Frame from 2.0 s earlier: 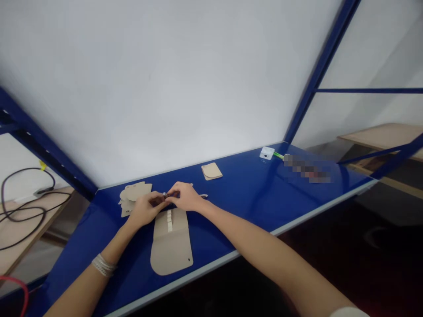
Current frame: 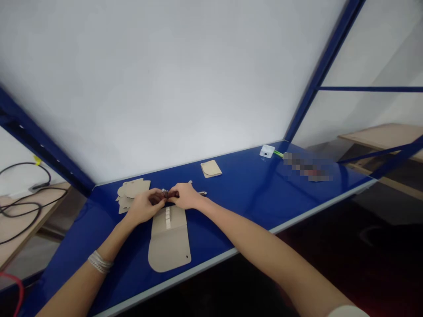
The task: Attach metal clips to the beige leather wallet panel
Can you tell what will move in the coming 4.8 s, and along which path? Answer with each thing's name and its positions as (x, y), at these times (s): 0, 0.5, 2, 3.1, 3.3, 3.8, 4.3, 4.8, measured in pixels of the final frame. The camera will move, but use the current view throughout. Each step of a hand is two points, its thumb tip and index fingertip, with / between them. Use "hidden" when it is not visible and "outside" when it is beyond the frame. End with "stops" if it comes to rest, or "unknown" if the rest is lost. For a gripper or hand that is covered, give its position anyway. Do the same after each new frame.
silver metal clipper: (165, 195) (164, 192) (160, 193) (162, 188) (162, 187) (159, 187) (157, 190) (158, 190)
left hand: (166, 201)/(165, 198) (168, 196)/(166, 194) (165, 192)/(163, 195) (160, 188)/(160, 190) (159, 188)/(160, 189) stops
right hand: (168, 200)/(168, 198) (168, 198)/(169, 198) (166, 197)/(168, 199) (169, 187)/(169, 190) (167, 190)/(168, 189) (167, 190)/(167, 192) (165, 196)/(166, 197) (165, 194)/(165, 197)

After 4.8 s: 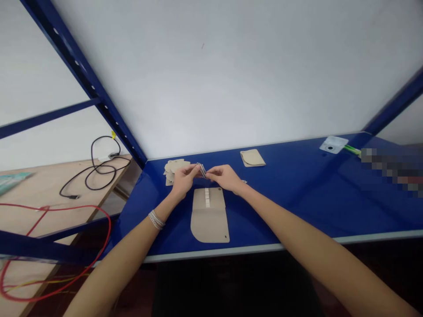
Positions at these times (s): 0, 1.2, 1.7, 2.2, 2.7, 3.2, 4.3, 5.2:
silver metal clipper: (201, 170) (201, 172) (194, 168) (202, 182) stops
silver metal clipper: (243, 182) (243, 182) (243, 182) (243, 182) (243, 179) (216, 165) (204, 169) (204, 169)
thin metal pin tool: (206, 174) (204, 175) (203, 176) (223, 158) (231, 154) (226, 155) hidden hidden
left hand: (201, 166)/(203, 168) (202, 168)/(202, 168) (195, 162)/(196, 164) (208, 181)/(210, 178) (236, 182)/(238, 176) (214, 169)/(215, 167) (205, 169)/(203, 170) (205, 170)/(204, 167)
right hand: (207, 175)/(206, 178) (205, 177)/(204, 180) (205, 181)/(206, 182) (224, 161)/(223, 162) (231, 158)/(230, 159) (227, 161)/(227, 162) (210, 175)/(210, 175) (207, 173)/(210, 173)

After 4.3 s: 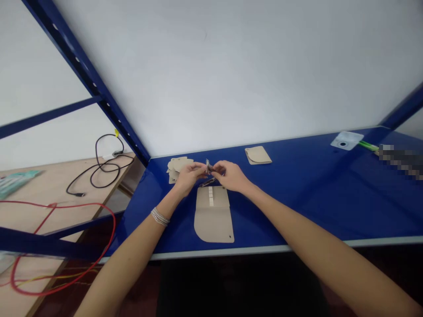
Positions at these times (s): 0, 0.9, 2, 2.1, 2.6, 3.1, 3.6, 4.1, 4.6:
right hand: (213, 173)/(213, 173) (211, 171)/(213, 171) (210, 174)/(212, 175) (211, 174)/(213, 176) (211, 173)/(207, 174) (210, 173)/(206, 164) (210, 171)/(208, 166) (211, 172)/(206, 167) (209, 175)/(207, 170)

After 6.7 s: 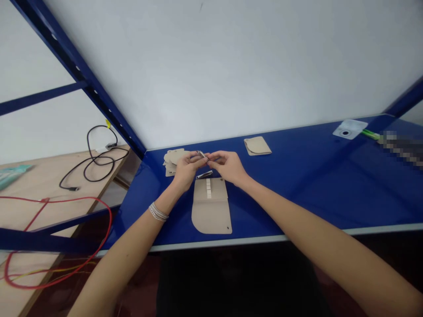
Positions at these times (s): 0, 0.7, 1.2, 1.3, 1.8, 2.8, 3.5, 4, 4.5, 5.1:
left hand: (208, 159)/(203, 155) (210, 159)/(209, 162) (204, 155)/(202, 158) (204, 155)/(203, 158) (210, 159)/(205, 164) (209, 158)/(206, 163) stops

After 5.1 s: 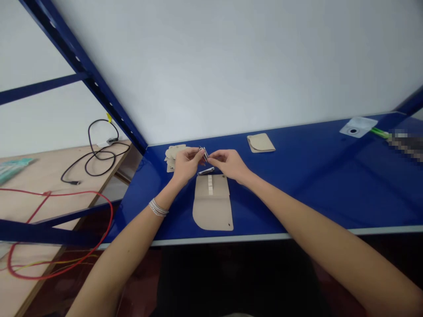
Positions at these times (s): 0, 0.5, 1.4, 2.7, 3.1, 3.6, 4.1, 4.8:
left hand: (207, 150)/(207, 156) (208, 151)/(207, 157) (210, 154)/(207, 156) (206, 156)/(205, 157) (206, 154)/(204, 156) (212, 170)/(205, 151) (211, 166)/(208, 151) (205, 162)/(208, 158)
right hand: (208, 160)/(208, 162) (209, 160)/(208, 163) (208, 160)/(208, 162) (222, 162)/(222, 160) (221, 166)/(221, 162) (221, 165)/(223, 165) (219, 161)/(218, 156) (215, 163)/(214, 157)

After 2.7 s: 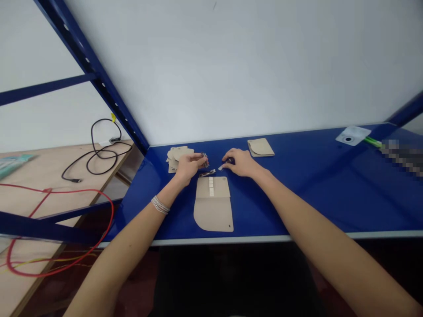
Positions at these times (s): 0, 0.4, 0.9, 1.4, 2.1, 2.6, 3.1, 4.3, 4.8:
beige leather wallet panel: (213, 204) (213, 204) (213, 204) (213, 204) (213, 204) (213, 204) (212, 205) (214, 177) (213, 180)
silver metal clipper: (208, 173) (208, 173) (208, 173) (208, 173) (208, 173) (210, 172) (225, 156) (217, 161) (216, 163)
left hand: (209, 158)/(207, 159) (208, 156)/(206, 158) (214, 172)/(207, 153) (213, 168)/(210, 154) (207, 164)/(210, 160) (206, 167)/(206, 163) (210, 190)/(209, 178) (210, 163)/(208, 158) (209, 162)/(207, 155)
right hand: (223, 165)/(223, 162) (222, 169)/(222, 165) (223, 168)/(224, 167) (221, 163)/(219, 158) (217, 165)/(216, 159) (212, 172)/(211, 171) (217, 158)/(219, 157) (215, 163)/(216, 162) (214, 163)/(213, 163)

